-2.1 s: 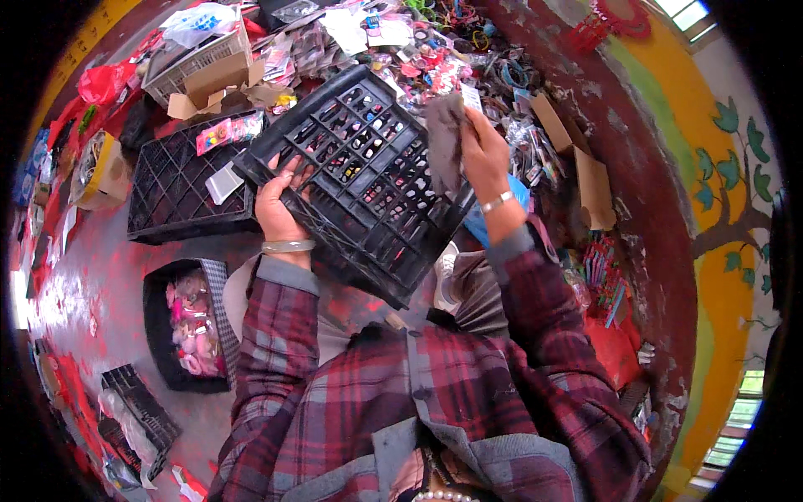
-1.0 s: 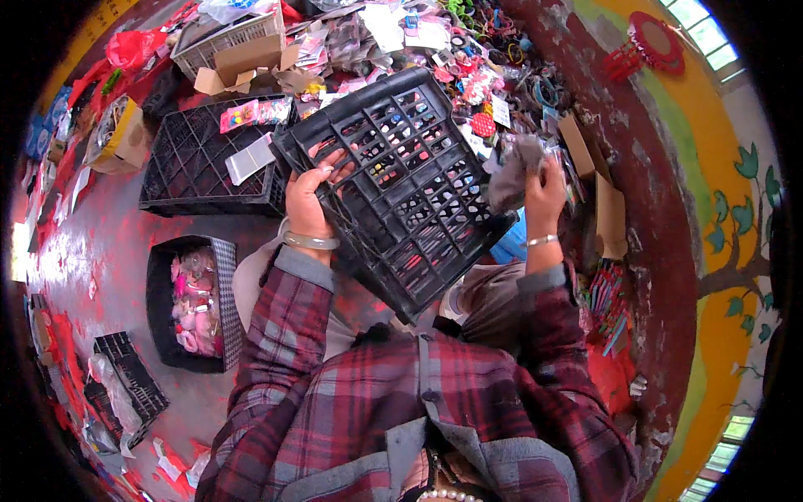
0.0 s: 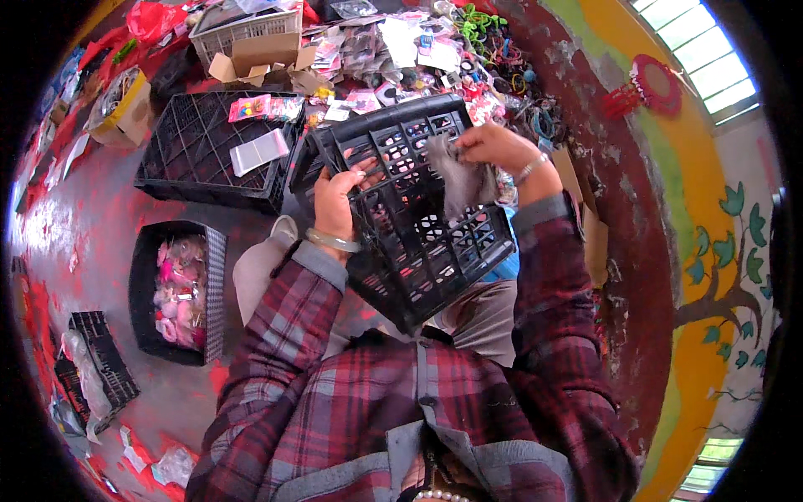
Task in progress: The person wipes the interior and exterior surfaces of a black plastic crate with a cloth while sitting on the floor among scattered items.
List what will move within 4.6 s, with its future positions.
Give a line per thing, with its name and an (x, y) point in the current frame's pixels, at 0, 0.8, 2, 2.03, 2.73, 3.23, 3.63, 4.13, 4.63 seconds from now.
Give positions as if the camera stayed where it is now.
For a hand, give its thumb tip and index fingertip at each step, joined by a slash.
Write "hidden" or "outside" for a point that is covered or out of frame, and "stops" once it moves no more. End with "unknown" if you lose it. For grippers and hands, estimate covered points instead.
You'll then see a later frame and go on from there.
black plastic crate: (412, 207) (418, 211) (409, 189) (409, 188) (395, 188) (376, 179) (380, 172) (422, 215) (409, 218)
gray cleaning cloth: (459, 173) (386, 129) (392, 280) (394, 278) (480, 226) (469, 219) (462, 221) (500, 182) (473, 172)
left hand: (356, 173)/(360, 146) (376, 175)/(381, 156) (338, 158)/(340, 135) (334, 158)/(337, 135) (317, 143)/(321, 127) (333, 197)/(345, 184) (406, 281)/(408, 263) (387, 194)/(391, 179) (320, 152)/(362, 163)
right hand: (466, 155)/(461, 150) (368, 128)/(351, 114) (433, 320)/(420, 316) (437, 316)/(425, 312) (485, 213)/(494, 184) (473, 197)/(470, 184) (469, 202)/(465, 191) (503, 177)/(505, 152) (475, 171)/(478, 148)

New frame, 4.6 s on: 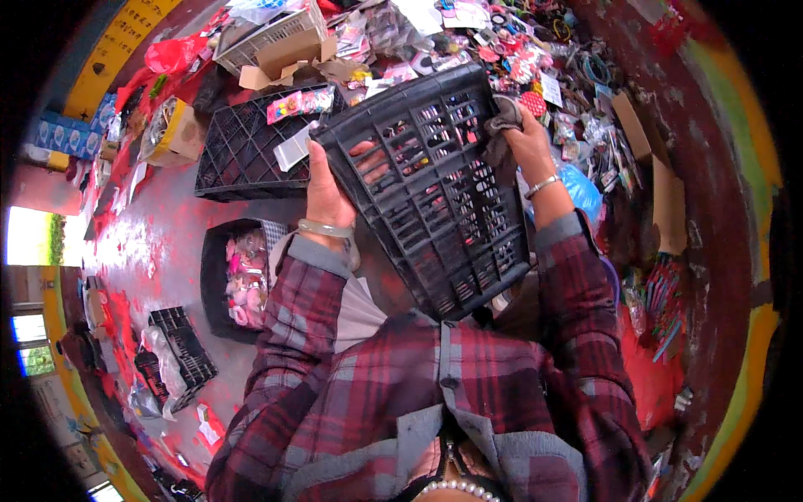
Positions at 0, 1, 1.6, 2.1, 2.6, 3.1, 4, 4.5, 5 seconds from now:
black plastic crate: (429, 188) (407, 189) (421, 190) (415, 191) (412, 190) (412, 189) (409, 190) (407, 190) (414, 189)
gray cleaning cloth: (501, 128) (457, 92) (356, 139) (438, 181) (466, 132) (478, 134) (449, 123) (447, 111) (367, 142)
left hand: (311, 145)/(365, 142) (315, 138)/(367, 121) (313, 150)/(342, 123) (324, 140)/(376, 130) (327, 140)/(377, 133) (329, 138)/(379, 131) (335, 139)/(384, 135) (332, 138)/(380, 133) (329, 139)/(372, 131)
right hand: (502, 127)/(500, 101) (452, 82)/(455, 58) (347, 176)/(323, 133) (441, 210)/(420, 186) (473, 142)/(476, 125) (489, 137)/(487, 127) (456, 107)/(451, 90) (457, 106)/(451, 89) (370, 161)/(360, 139)

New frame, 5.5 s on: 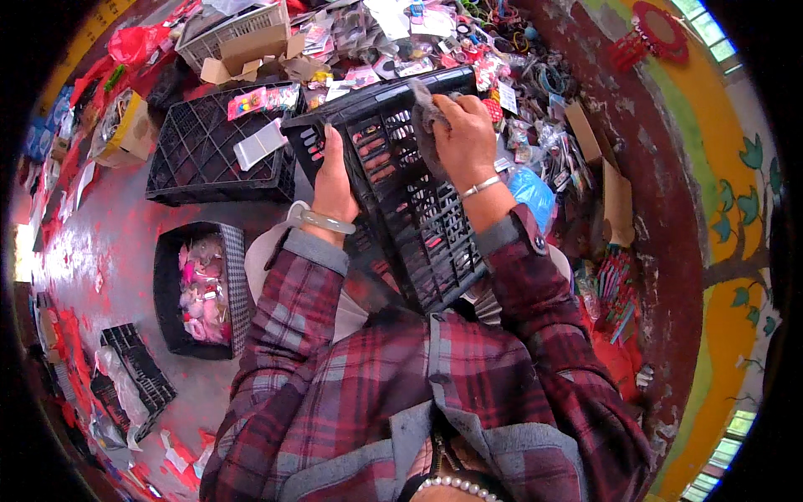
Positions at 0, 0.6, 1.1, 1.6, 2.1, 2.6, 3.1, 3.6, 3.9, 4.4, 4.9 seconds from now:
black plastic crate: (395, 186) (404, 178) (403, 173) (410, 174) (403, 173) (400, 179) (401, 184) (405, 183) (405, 184) (398, 181) (399, 185)
gray cleaning cloth: (427, 123) (468, 111) (406, 108) (466, 94) (456, 124) (458, 87) (419, 128) (435, 153) (476, 133) (441, 133) (419, 143)
left hand: (324, 128)/(369, 129) (337, 128)/(375, 128) (342, 132)/(365, 130) (349, 130)/(374, 129) (343, 130)/(368, 128) (346, 129)/(370, 128) (318, 128)/(363, 125) (327, 122)/(374, 121) stops
right hand: (437, 124)/(433, 98) (479, 94)/(484, 82) (415, 127)/(412, 110) (474, 101)/(472, 86) (467, 134)/(464, 128) (462, 114)/(457, 95) (417, 155)/(408, 135) (438, 174)/(429, 166) (482, 141)/(481, 128) (434, 147)/(429, 139) (413, 160)/(411, 154)

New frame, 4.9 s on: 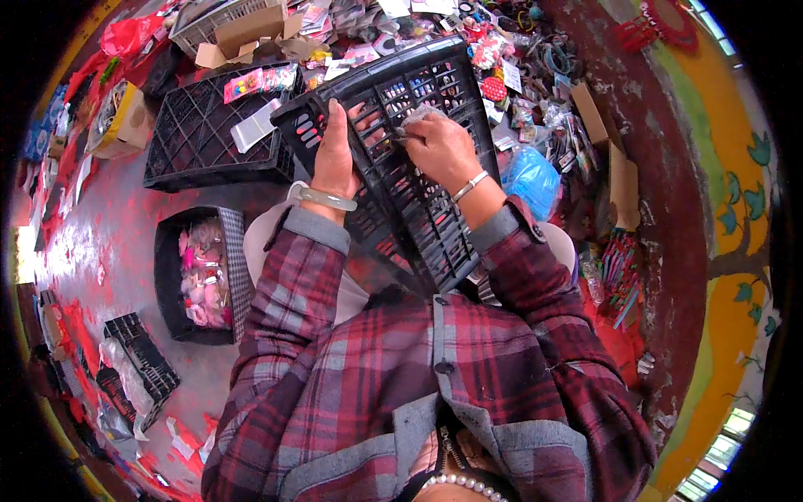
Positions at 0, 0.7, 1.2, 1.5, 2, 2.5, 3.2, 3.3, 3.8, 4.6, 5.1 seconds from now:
black plastic crate: (399, 163) (403, 156) (392, 166) (392, 169) (399, 162) (383, 156) (386, 159) (386, 158) (387, 162) (384, 164) (393, 161)
gray cleaning cloth: (420, 119) (411, 167) (462, 102) (454, 118) (413, 178) (434, 101) (425, 116) (422, 116) (408, 130) (367, 162) (460, 96)
left hand: (329, 101)/(371, 101) (329, 101)/(372, 99) (362, 115)/(377, 102) (348, 113)/(366, 103) (330, 128)/(337, 107) (319, 124)/(330, 106) (329, 119)/(344, 103) (328, 117)/(344, 102) (326, 118)/(340, 102) (323, 118)/(339, 103) (329, 116)/(343, 101)
right hand: (414, 138)/(412, 132) (426, 150)/(412, 141) (464, 103)/(462, 88) (455, 126)/(451, 110) (430, 185)/(422, 176) (444, 109)/(439, 97) (429, 131)/(419, 120) (425, 131)/(417, 120) (403, 152)/(394, 136) (378, 169)/(365, 162) (461, 107)/(458, 95)

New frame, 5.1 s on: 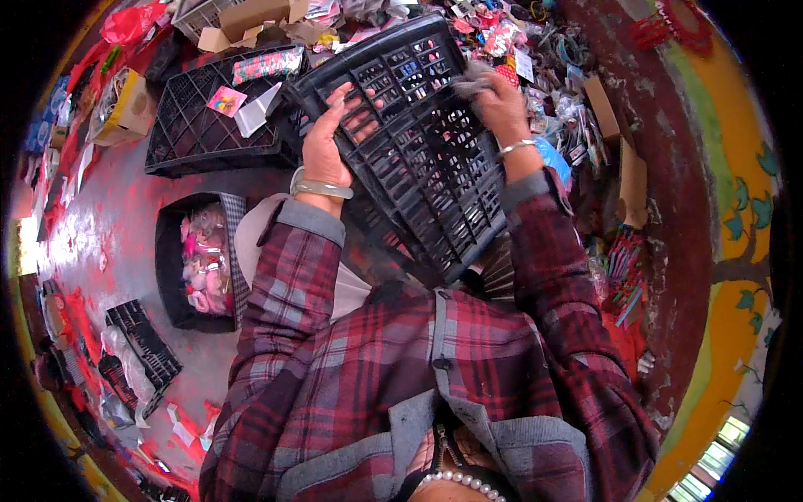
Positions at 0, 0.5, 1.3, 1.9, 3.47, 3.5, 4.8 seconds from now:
gray cleaning cloth: (472, 83) (423, 114) (460, 119) (478, 153) (392, 142) (392, 147) (422, 209)
left hand: (335, 100)/(350, 85) (326, 102)/(340, 86) (328, 102)/(340, 86) (325, 103)/(341, 87) (318, 106)/(333, 89) (319, 106)/(334, 89) (317, 99)/(333, 85)
right hand: (473, 94)/(470, 81) (429, 138)/(418, 117) (468, 128)/(469, 121) (494, 160)/(492, 154) (405, 151)/(399, 146) (395, 166)/(387, 163) (414, 238)/(408, 232)

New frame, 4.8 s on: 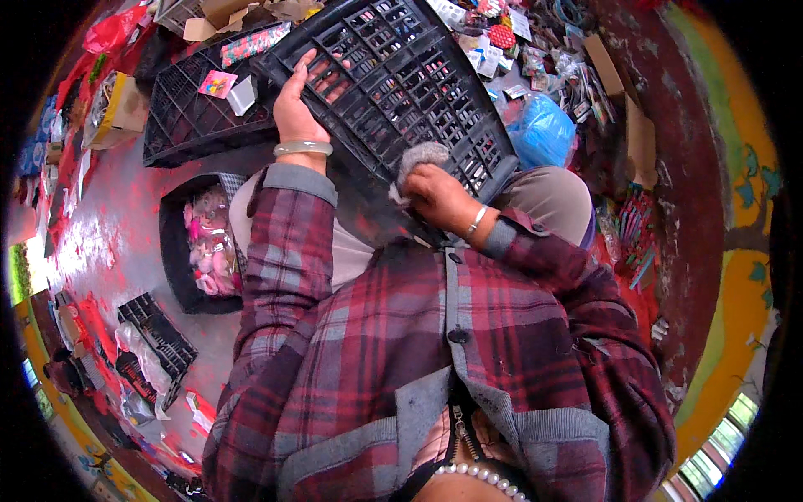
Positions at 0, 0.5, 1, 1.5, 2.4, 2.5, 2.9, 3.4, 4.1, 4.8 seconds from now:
gray cleaning cloth: (419, 166) (489, 129) (416, 135) (463, 87) (413, 89) (430, 70) (431, 39) (370, 103) (469, 76) (448, 100)
right hand: (412, 196)/(406, 190) (483, 141)/(480, 130) (404, 162)/(393, 148) (462, 90)/(457, 76) (424, 98)/(418, 88) (437, 66)/(434, 56) (423, 46)/(423, 38) (355, 122)/(355, 109) (469, 78)/(466, 66) (453, 109)/(451, 98)

